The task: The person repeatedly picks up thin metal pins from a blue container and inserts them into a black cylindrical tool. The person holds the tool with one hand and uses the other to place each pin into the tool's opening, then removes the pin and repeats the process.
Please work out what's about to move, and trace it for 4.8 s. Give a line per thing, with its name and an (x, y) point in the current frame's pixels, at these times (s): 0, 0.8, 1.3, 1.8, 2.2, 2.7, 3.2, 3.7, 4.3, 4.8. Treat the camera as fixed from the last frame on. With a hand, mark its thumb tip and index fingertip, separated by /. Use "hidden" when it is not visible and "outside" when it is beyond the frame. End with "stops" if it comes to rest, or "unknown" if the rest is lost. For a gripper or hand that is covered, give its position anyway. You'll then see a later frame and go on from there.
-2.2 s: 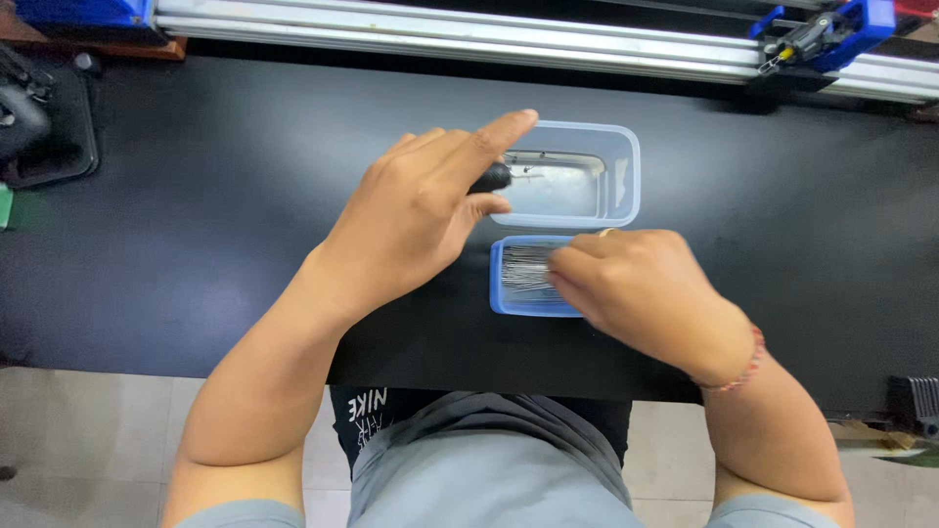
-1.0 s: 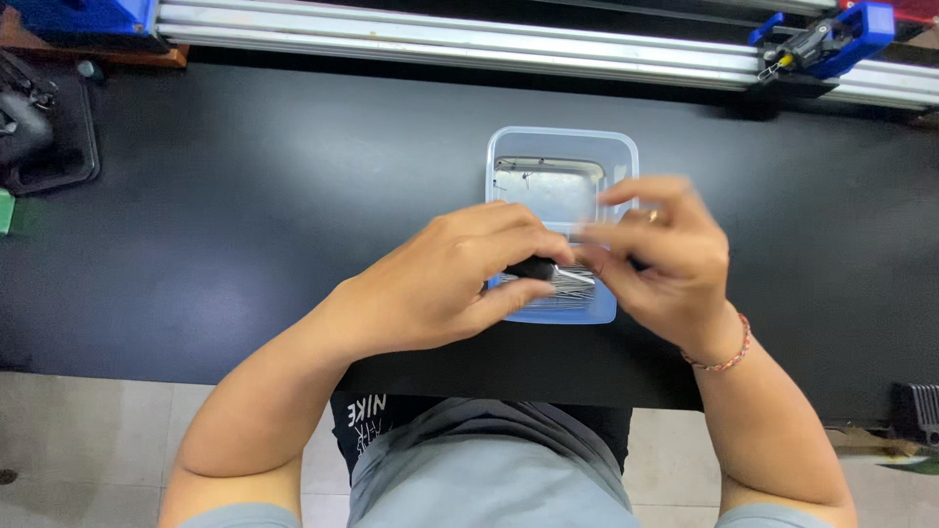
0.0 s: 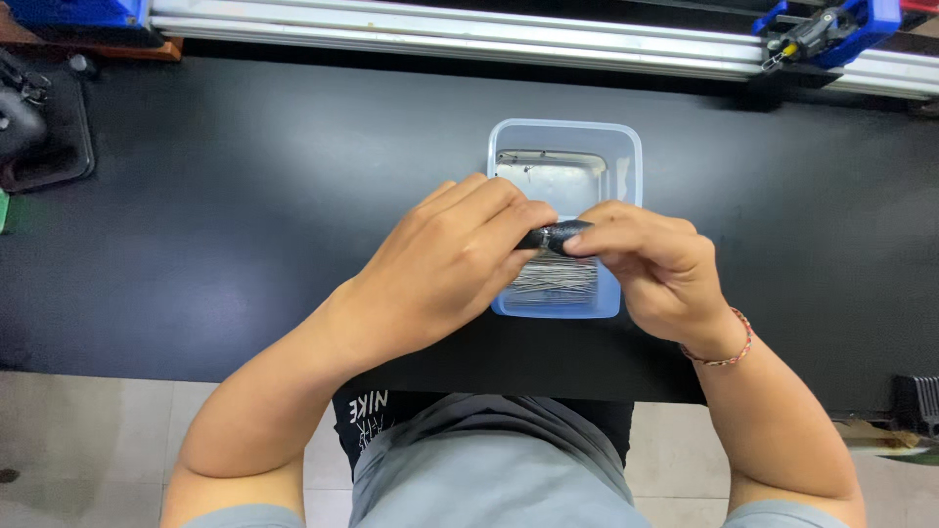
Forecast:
black handle tool with thin metal shaft: (530, 239) (540, 236) (548, 239) (548, 240) (516, 229) (511, 194) (500, 188) (527, 267) (541, 261) (531, 227)
black oval winding knob: (569, 236) (586, 240) (595, 243) (592, 245) (586, 246) (636, 226) hidden hidden (664, 241) (590, 229)
left hand: (517, 245)/(547, 221) (511, 223)/(568, 161) (550, 235)/(584, 172) (554, 239)/(585, 171) (510, 238)/(560, 228) (504, 205)/(549, 138) (502, 205)/(528, 144) (554, 301)/(562, 268) (555, 281)/(573, 254) (509, 212)/(537, 216)
right hand: (600, 242)/(573, 251) (617, 214)/(611, 300) (622, 214)/(616, 296) (616, 220)/(610, 298) (566, 268)/(584, 225) (614, 229)/(641, 223) (566, 267)/(587, 279) (588, 254)/(580, 260) (588, 235)/(616, 178) (596, 252)/(606, 225)

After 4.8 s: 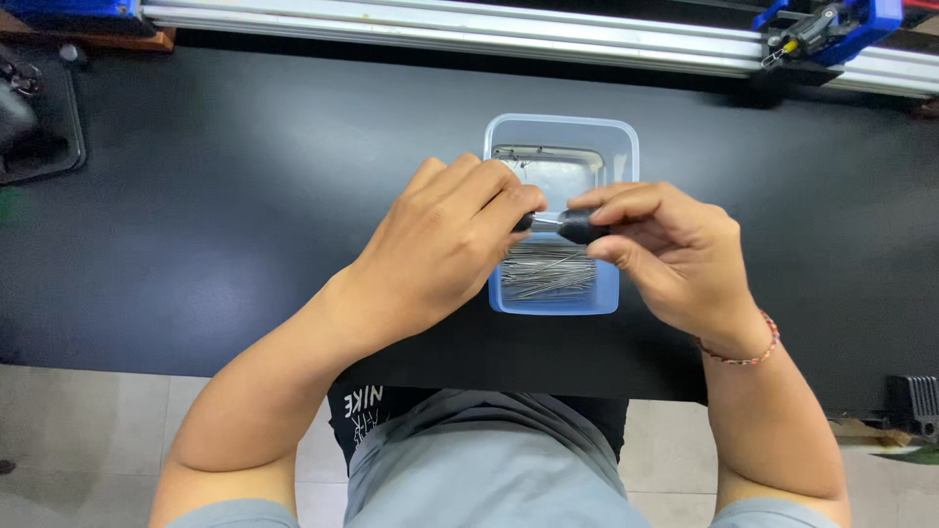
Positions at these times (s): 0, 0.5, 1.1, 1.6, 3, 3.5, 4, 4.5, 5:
black handle tool with thin metal shaft: (522, 223) (530, 234) (505, 222) (507, 223) (515, 224) (490, 169) (501, 215) (517, 265) (529, 231)
black oval winding knob: (582, 226) (575, 234) (577, 235) (578, 237) (584, 230) (615, 250) (646, 270) (642, 270) (635, 239)
left hand: (501, 208)/(529, 212) (525, 236)/(545, 220) (501, 216)/(550, 211) (488, 226)/(549, 216) (528, 253)/(559, 145) (487, 181)/(519, 114) (508, 237)/(543, 189) (538, 290)/(548, 266) (523, 239)/(540, 220)
right hand: (588, 248)/(598, 221) (614, 257)/(570, 237) (575, 261)/(588, 221) (573, 279)/(593, 219) (566, 245)/(580, 217) (555, 267)/(583, 282) (597, 256)/(600, 261) (586, 230)/(570, 251) (607, 247)/(609, 204)

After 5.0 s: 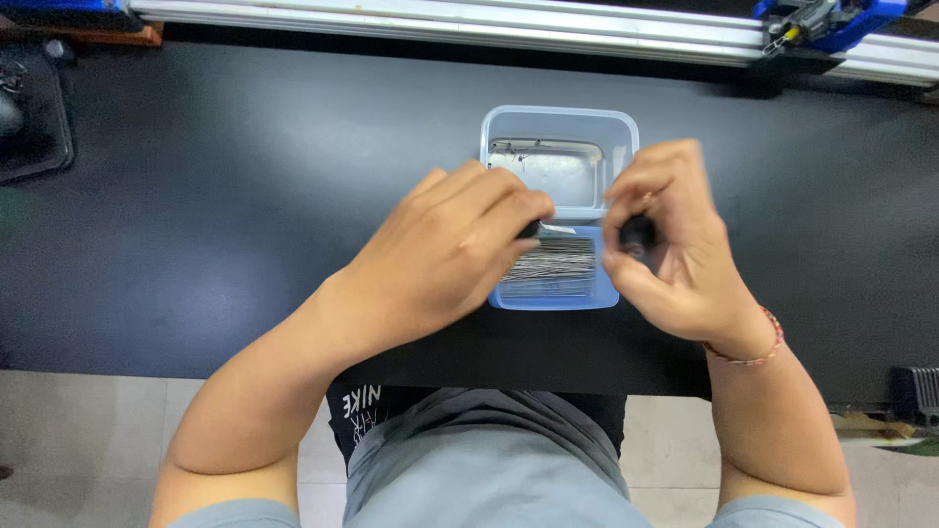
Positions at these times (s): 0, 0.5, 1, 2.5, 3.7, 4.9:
black handle tool with thin metal shaft: (528, 229) (529, 224) (535, 230) (539, 233) (494, 168) (530, 264)
black oval winding knob: (637, 236) (574, 223) (587, 231) (593, 234) hidden hidden
left hand: (522, 237)/(539, 217) (519, 229)/(542, 206) (540, 233)/(540, 211) (535, 225)/(570, 160) (487, 186)/(521, 111) (550, 294)/(574, 266)
right hand: (609, 245)/(610, 201) (587, 241)/(587, 211) (597, 234)/(571, 221) (591, 248)/(597, 219) (581, 268)/(589, 287) (584, 245)/(582, 252)

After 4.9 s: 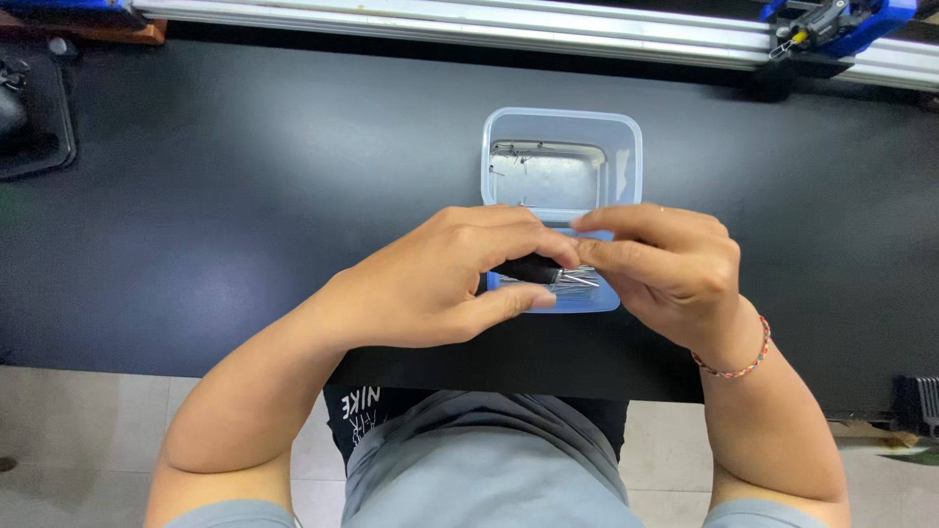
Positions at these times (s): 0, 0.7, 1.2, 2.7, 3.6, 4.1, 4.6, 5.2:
black handle tool with thin metal shaft: (528, 268) (526, 225) (531, 237) (520, 231) (543, 235) (499, 172) (516, 274) (528, 273)
left hand: (549, 299)/(573, 271) (517, 229)/(534, 212) (548, 245)/(546, 223) (498, 230)/(572, 219) (537, 215)/(585, 166) (489, 174)/(524, 120) (541, 296)/(553, 276) (551, 299)/(574, 274)
right hand: (584, 249)/(581, 255) (596, 254)/(608, 226) (618, 259)/(574, 240) (622, 203)/(603, 308) (571, 261)/(590, 218) (588, 270)/(594, 293) (586, 270)/(573, 282) (582, 256)/(569, 264)

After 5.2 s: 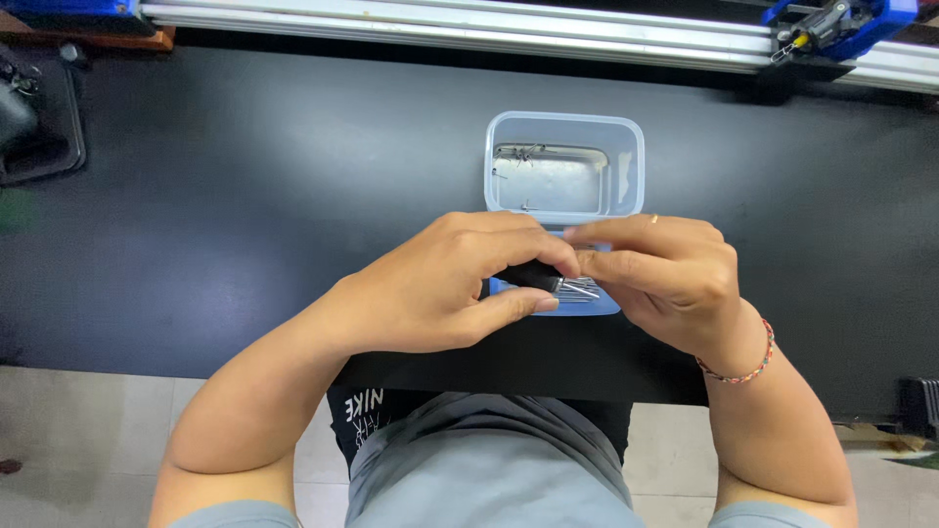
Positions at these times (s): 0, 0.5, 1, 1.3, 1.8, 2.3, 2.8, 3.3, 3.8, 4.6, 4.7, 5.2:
black handle tool with thin metal shaft: (528, 276) (529, 230) (534, 242) (543, 244) (539, 240) (541, 240) (540, 242) (543, 244) (508, 241) (527, 243) (529, 243) (491, 183)
black oval winding knob: hidden (597, 233) (580, 241) (593, 246) (594, 241) (595, 241) (595, 245) (594, 246) (624, 238) (621, 254) (623, 256) (633, 260)
left hand: (551, 302)/(574, 277) (510, 212)/(535, 220) (528, 246)/(549, 227) (547, 250)/(550, 229) (531, 230)/(564, 169) (523, 229)/(568, 169) (524, 230)/(569, 168) (534, 224)/(575, 174) (545, 274)/(558, 163) (547, 266)/(565, 193) (549, 264)/(568, 194) (490, 192)/(515, 147)
right hand: (582, 259)/(569, 267) (607, 251)/(611, 214) (615, 244)/(582, 248) (617, 227)/(615, 310) (596, 251)/(595, 237) (593, 255)/(600, 224) (593, 257)/(597, 231) (576, 272)/(598, 224) (606, 253)/(635, 214) (587, 250)/(585, 237) (587, 253)/(587, 236) (585, 265)/(591, 290)

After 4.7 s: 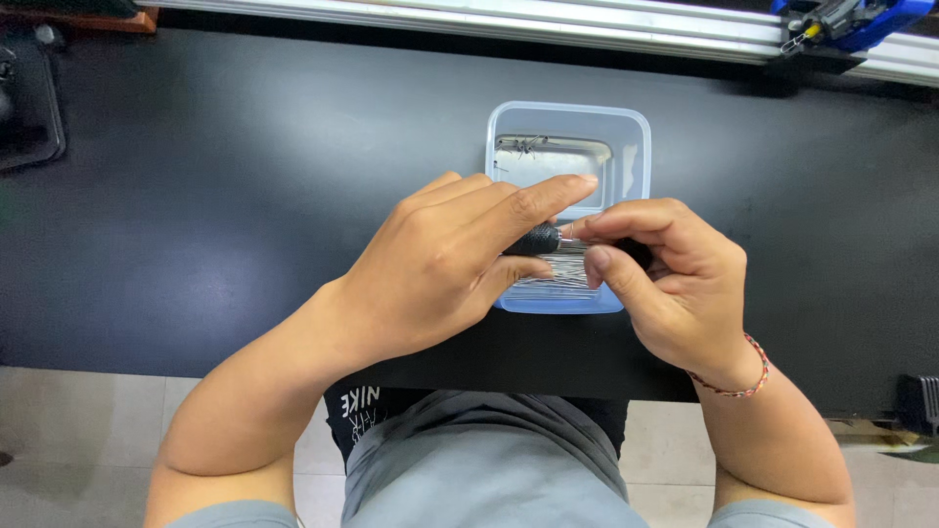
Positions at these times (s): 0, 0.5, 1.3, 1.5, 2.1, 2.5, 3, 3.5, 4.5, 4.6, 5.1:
black handle tool with thin metal shaft: (534, 241) (495, 177) (522, 282) (525, 280) (525, 232) (525, 237) (516, 236) (518, 235) (545, 245) (515, 229) (539, 240)
black oval winding knob: (631, 254) (641, 258) (659, 266) (642, 258) (596, 237) (574, 236) (595, 246) stops
thin metal pin: hidden hidden hidden hidden hidden hidden (558, 295) (563, 280) (562, 250) hidden hidden
left hand: (554, 262)/(577, 190) (492, 185)/(521, 140) (540, 308)/(556, 285) (545, 308)/(573, 279) (501, 233)/(534, 221) (517, 243)/(546, 217) (513, 229)/(574, 222) (508, 225)/(580, 226) (530, 227)/(591, 198) (504, 230)/(579, 220) (548, 246)/(582, 169)
right hand: (594, 250)/(594, 233) (587, 261)/(594, 287) (612, 216)/(587, 258) (594, 244)/(586, 260) (607, 252)/(617, 221) (596, 251)/(590, 227) (618, 202)/(612, 317) (626, 197)/(619, 308) (629, 206)/(624, 315) (627, 211)/(605, 308) (581, 267)/(601, 220)

